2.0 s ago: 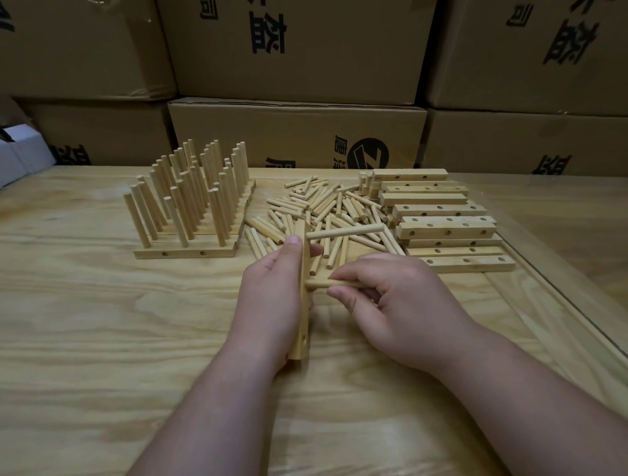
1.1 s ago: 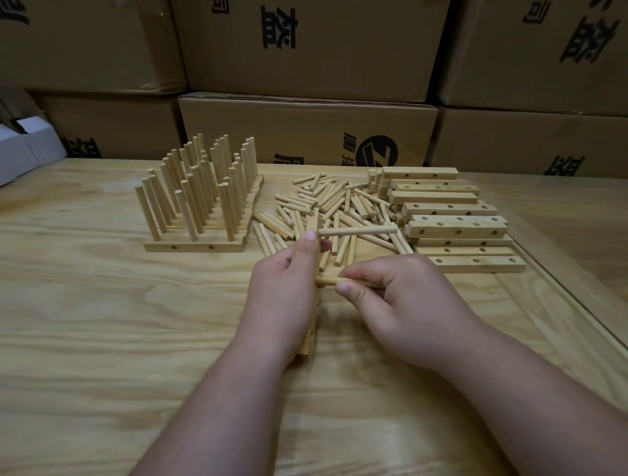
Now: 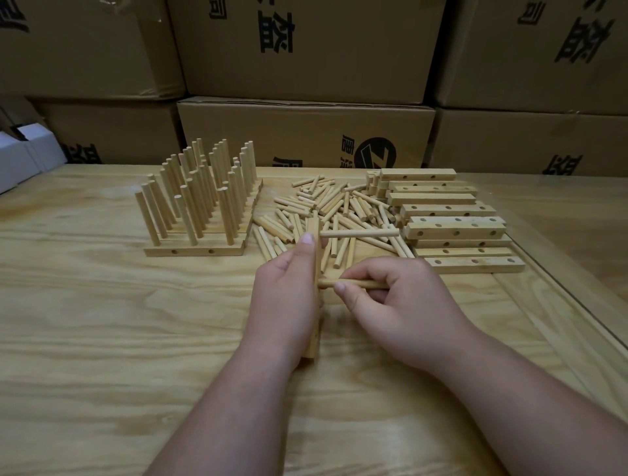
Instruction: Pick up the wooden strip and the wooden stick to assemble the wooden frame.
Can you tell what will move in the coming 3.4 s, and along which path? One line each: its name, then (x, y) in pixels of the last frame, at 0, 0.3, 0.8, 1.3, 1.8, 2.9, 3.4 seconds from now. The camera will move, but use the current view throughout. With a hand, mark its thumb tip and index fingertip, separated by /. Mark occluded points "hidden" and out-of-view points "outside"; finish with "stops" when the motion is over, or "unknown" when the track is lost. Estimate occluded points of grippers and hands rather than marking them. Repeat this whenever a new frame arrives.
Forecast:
wooden strip with holes: (316, 290) (324, 269) (309, 269) (315, 271) (307, 264) (289, 257) (296, 254)
round wooden stick: (359, 233) (372, 217) (292, 211) (313, 193) (318, 190) (314, 192) (333, 197)
round wooden stick: (355, 284) (368, 264) (294, 212) (318, 228) (323, 226) (327, 230) (341, 243)
round wooden stick: hidden hidden (395, 240) (377, 257) (376, 254) (331, 286) (339, 297)
left hand: (305, 232)/(332, 248) (315, 237)/(341, 256) (290, 242)/(314, 238) (294, 238)/(308, 228) (289, 240)/(304, 228) (277, 231)/(289, 231) (284, 229)/(301, 228)
right hand: (339, 285)/(337, 289) (353, 264)/(360, 252) (395, 264)/(387, 253) (392, 268)/(386, 263) (399, 262)/(380, 249) (342, 286)/(334, 281) (324, 299)/(319, 295)

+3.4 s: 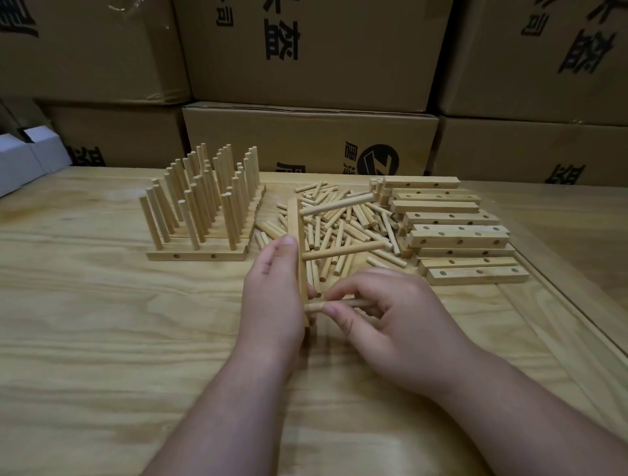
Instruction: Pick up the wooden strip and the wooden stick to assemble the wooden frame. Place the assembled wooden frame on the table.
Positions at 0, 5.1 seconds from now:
wooden strip with holes: (298, 261) (193, 263)
round wooden stick: (337, 204) (226, 233)
round wooden stick: (344, 250) (185, 232)
round wooden stick: (341, 305) (145, 232)
left hand: (287, 236)/(303, 235) (349, 272)/(360, 269)
right hand: (326, 307)/(321, 303) (369, 249)/(353, 246)

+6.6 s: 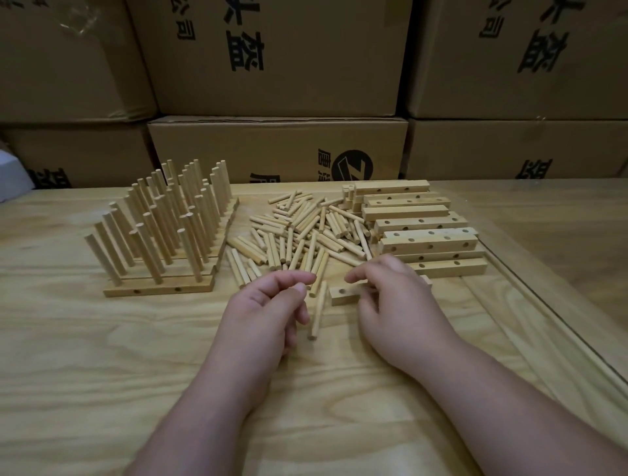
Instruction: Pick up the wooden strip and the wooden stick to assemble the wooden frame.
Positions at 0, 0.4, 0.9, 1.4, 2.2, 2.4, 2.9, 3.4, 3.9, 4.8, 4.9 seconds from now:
wooden strip with holes: (378, 290) (363, 279) (320, 311) (283, 310) (272, 313) (274, 313) (282, 320) (283, 325) (299, 320) (274, 297) (274, 297)
round wooden stick: (319, 309) (319, 309) (319, 309) (319, 309) (315, 320) (324, 285) (332, 274) (338, 274) (349, 266) (294, 223) (295, 223)
round wooden stick: hidden hidden hidden hidden (318, 276) (318, 276) (318, 276) (318, 276) (319, 279) (322, 284) (328, 283)
left hand: (299, 285)/(317, 276) (299, 284)/(316, 275) (289, 269)/(304, 275) (275, 266)/(284, 261) (265, 269)/(273, 255) (272, 268)/(279, 257) (289, 269)/(288, 261) (294, 273)/(300, 268) (305, 287)/(311, 262) (267, 268)/(269, 249) (267, 268)/(269, 250)
right hand: (362, 289)/(342, 277) (351, 280)/(343, 264) (333, 280)/(321, 282) (337, 297)/(316, 300) (321, 313)/(321, 313) (328, 288)/(326, 288) (340, 278)/(331, 266) (338, 278)/(334, 266) (348, 273)/(351, 258) (319, 315)/(307, 280) (322, 314)/(310, 277)

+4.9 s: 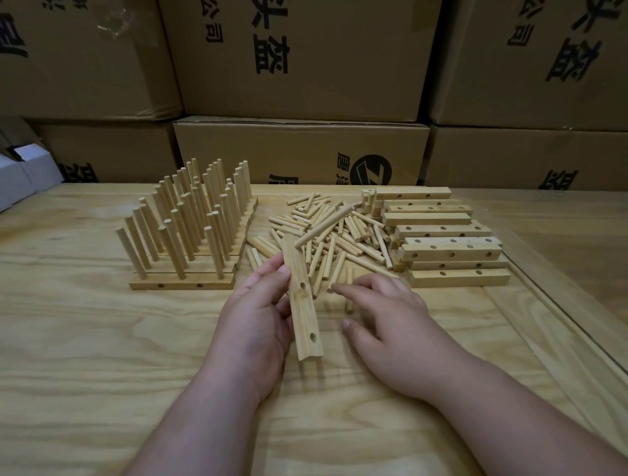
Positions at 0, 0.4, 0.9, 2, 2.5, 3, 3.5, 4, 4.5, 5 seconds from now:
wooden strip with holes: (302, 297) (302, 298) (300, 298) (285, 298) (288, 298) (284, 298) (287, 299) (288, 300) (281, 296) (268, 292)
round wooden stick: (325, 225) (328, 228) (327, 231) (328, 243) (331, 243) (329, 243) (330, 246) (331, 247) (297, 221) (280, 222)
round wooden stick: (349, 287) (370, 289) (348, 268) (327, 285) (328, 285) (325, 286) (327, 287) (326, 288) (293, 261) (287, 256)
left hand: (291, 268)/(292, 251) (293, 269)/(292, 251) (290, 269)/(292, 251) (280, 263)/(282, 252) (283, 265)/(286, 254) (279, 265)/(284, 252) (282, 264)/(285, 254) (281, 266)/(286, 255) (273, 265)/(283, 253) (251, 263)/(260, 251)
right hand: (342, 317)/(331, 279) (376, 299)/(374, 292) (378, 277)/(376, 277) (363, 286)/(351, 276) (365, 282)/(353, 274) (361, 284)/(349, 275) (362, 284)/(348, 276) (360, 286)/(346, 275) (355, 287)/(358, 233) (299, 352)/(290, 309)

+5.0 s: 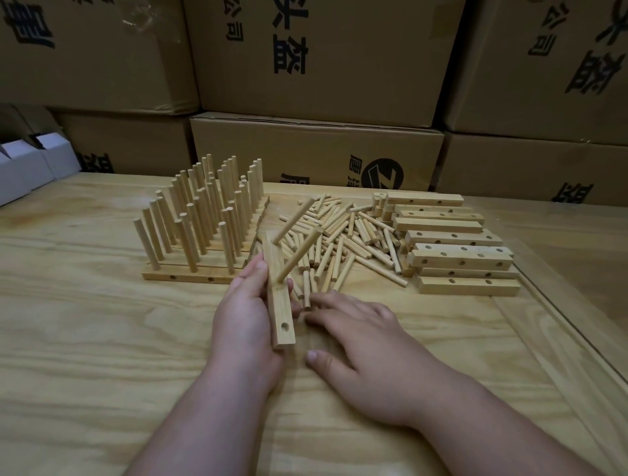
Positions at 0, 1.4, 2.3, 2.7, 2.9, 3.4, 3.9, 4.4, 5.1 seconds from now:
wooden strip with holes: (278, 290) (278, 287) (275, 284) (278, 282) (279, 283) (288, 285) (290, 285) (282, 287) (283, 287)
round wooden stick: (293, 221) (295, 221) (292, 218) (305, 223) (307, 224) (327, 232) (332, 231) (283, 219) (279, 216)
round wooden stick: (298, 255) (307, 258) (307, 256) (318, 261) (320, 263) (334, 276) (337, 276) (296, 254) (285, 240)
round wooden stick: hidden (342, 304) (325, 314) (325, 319) (326, 325) (330, 331) (330, 330) (310, 302) (296, 286)
round wooden stick: hidden (351, 304) (329, 301) (327, 310) (327, 313) (323, 316) (321, 312) (360, 297) (365, 452)
left hand: (263, 260)/(272, 248) (259, 256)/(277, 262) (269, 264)/(270, 242) (275, 263)/(271, 242) (277, 263)/(273, 242) (273, 254)/(294, 242) (258, 248)/(302, 242) (270, 267)/(262, 248) (299, 262)/(274, 249)
right hand: (307, 350)/(299, 307) (350, 306)/(352, 293) (339, 314)/(330, 312) (334, 321)/(332, 325) (329, 323)/(333, 329) (324, 324)/(328, 328) (326, 321)/(329, 328) (391, 272)/(372, 290) (301, 427)/(309, 372)

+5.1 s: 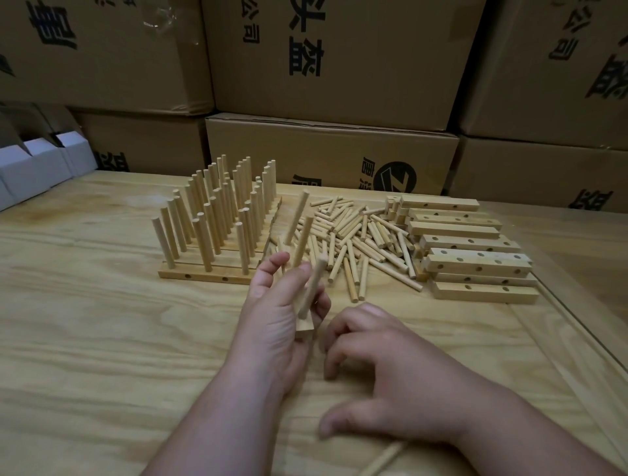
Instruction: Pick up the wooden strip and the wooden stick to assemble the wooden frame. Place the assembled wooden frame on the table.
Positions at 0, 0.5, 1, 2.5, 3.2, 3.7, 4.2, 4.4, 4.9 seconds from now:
wooden strip with holes: (299, 290) (305, 300) (330, 321) (226, 252) (199, 280) (199, 283) stops
round wooden stick: (296, 218) (270, 235) (335, 228) (269, 221) (240, 257) stops
round wooden stick: (302, 242) (270, 258) (331, 269) (223, 213) (196, 243) (195, 248) stops
round wooden stick: (312, 289) (282, 305) (325, 329) (174, 220) (156, 242) (155, 248) stops
round wooden stick: (383, 459) (360, 383) (371, 301) stops
left hand: (316, 264)/(290, 251) (313, 265)/(311, 255) (338, 299)/(365, 266) (327, 290)/(339, 272) (330, 291)/(342, 278) (328, 297)/(344, 284) (326, 287)/(329, 282) (325, 285)/(337, 273) (329, 288)/(339, 271)
right hand: (318, 431)/(325, 376) (343, 417)/(331, 350) (374, 273)/(356, 245) (213, 179)/(209, 184) (178, 219)/(185, 220) (181, 221)/(182, 221) (194, 220)/(190, 205) (271, 222)/(268, 216) (483, 293)/(472, 284)

